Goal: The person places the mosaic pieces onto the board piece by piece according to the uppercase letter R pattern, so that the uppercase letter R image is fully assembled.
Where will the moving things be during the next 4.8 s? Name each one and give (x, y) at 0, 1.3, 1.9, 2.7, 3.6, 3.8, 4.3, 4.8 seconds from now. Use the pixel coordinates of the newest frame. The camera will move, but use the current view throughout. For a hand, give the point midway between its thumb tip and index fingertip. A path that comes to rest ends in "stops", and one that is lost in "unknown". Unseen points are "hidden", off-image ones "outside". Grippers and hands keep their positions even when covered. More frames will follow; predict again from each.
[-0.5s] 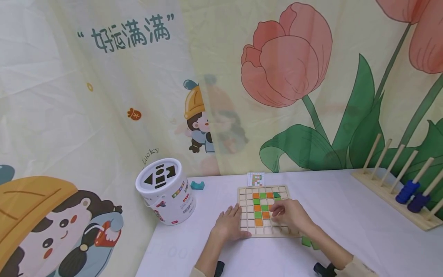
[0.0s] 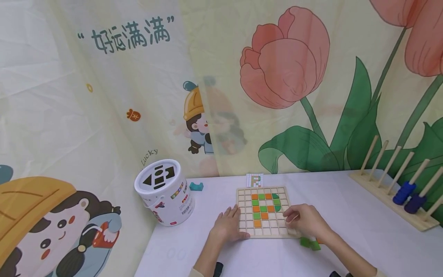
green square mosaic tile: (305, 242) (291, 239) (269, 229) (258, 231) stops
right hand: (286, 224) (287, 233) (267, 224) (257, 228) (275, 217) (283, 214) (303, 224) (318, 242)

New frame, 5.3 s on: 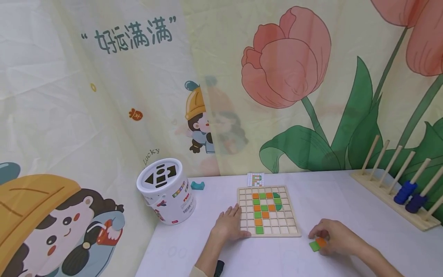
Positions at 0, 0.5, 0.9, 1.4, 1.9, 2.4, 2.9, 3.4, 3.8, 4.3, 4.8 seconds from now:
green square mosaic tile: (315, 246) (307, 242) (296, 234) (280, 221) (273, 220) stops
orange square mosaic tile: (321, 242) (314, 241) (312, 241) (312, 241) (312, 241) (312, 241) (312, 241) (312, 241) (312, 240) (310, 236) hidden
right hand: (315, 245) (307, 244) (297, 234) (279, 220) (274, 218) (275, 219) (290, 219) (307, 230) (312, 239) (310, 230) unknown

